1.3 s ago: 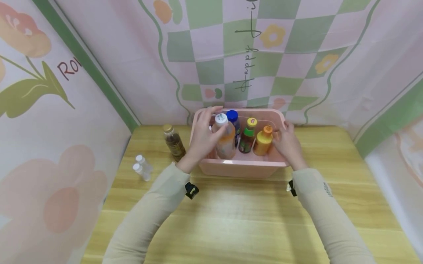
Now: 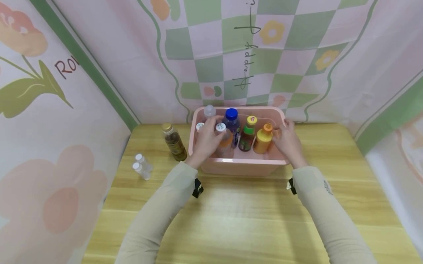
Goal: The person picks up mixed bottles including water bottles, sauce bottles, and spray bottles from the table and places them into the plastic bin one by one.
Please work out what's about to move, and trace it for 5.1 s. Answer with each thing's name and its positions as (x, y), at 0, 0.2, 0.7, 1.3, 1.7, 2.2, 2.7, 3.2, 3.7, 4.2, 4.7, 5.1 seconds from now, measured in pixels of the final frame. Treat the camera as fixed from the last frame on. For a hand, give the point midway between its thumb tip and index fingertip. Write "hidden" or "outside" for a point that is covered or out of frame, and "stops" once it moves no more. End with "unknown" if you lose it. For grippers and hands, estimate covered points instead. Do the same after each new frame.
left hand: (234, 125) (235, 128) (235, 129) (236, 129) (235, 128) (236, 126) (232, 122) (222, 116) (208, 115) (190, 117) (179, 121) (179, 123)

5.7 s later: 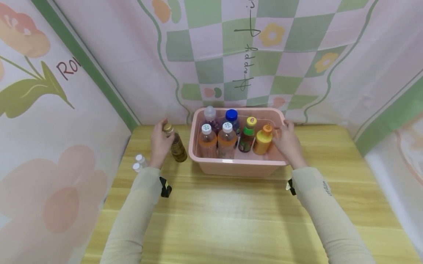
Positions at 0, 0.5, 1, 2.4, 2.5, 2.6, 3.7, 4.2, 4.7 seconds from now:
tea bottle with gold cap: (176, 144) (176, 145) (174, 148) (162, 128) (162, 125) (163, 123) (202, 109) (227, 114) (246, 122)
left hand: (179, 126) (179, 128) (175, 129) (156, 94) (156, 91) (157, 87) (199, 66) (236, 72) (258, 84)

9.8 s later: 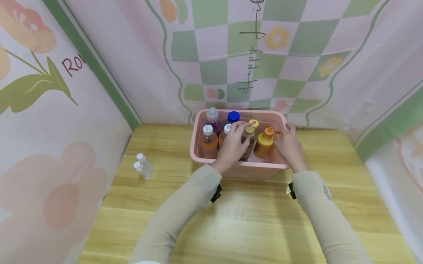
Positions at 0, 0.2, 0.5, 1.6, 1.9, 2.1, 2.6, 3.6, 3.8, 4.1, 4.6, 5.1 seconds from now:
small clear bottle with white cap: (144, 161) (144, 161) (144, 161) (144, 161) (144, 161) (144, 161) (144, 161) (148, 163) (148, 163) (148, 164) (149, 162) (152, 152)
left hand: (259, 131) (257, 131) (239, 121) (172, 122) (168, 131) (165, 135) (158, 147) (152, 153) (152, 153) (152, 152) (152, 149) (153, 140)

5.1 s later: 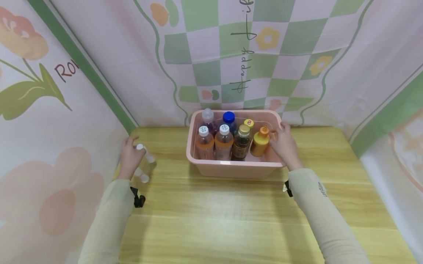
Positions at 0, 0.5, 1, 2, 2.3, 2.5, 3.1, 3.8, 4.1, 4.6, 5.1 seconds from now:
small clear bottle with white cap: (146, 153) (151, 145) (156, 136) (180, 127) (188, 127) (194, 128) (215, 131) (237, 138) (245, 140) (250, 142) (251, 142)
left hand: (149, 143) (155, 134) (159, 124) (186, 112) (196, 113) (204, 114) (229, 117) (254, 126) (261, 129) (266, 132) (267, 134)

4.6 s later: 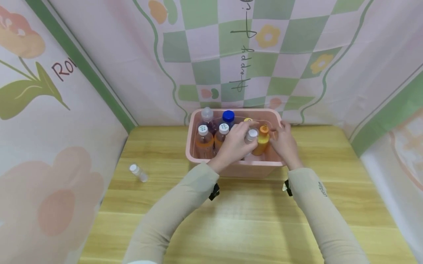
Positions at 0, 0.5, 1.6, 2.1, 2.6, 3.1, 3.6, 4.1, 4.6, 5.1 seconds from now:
small clear bottle with white cap: (250, 142) (251, 142) (259, 145) (262, 148) (263, 150) hidden hidden hidden hidden hidden
left hand: (266, 131) (267, 133) (272, 142) (273, 147) (274, 148) (273, 149) (273, 148) (274, 145) (275, 144) (274, 148)

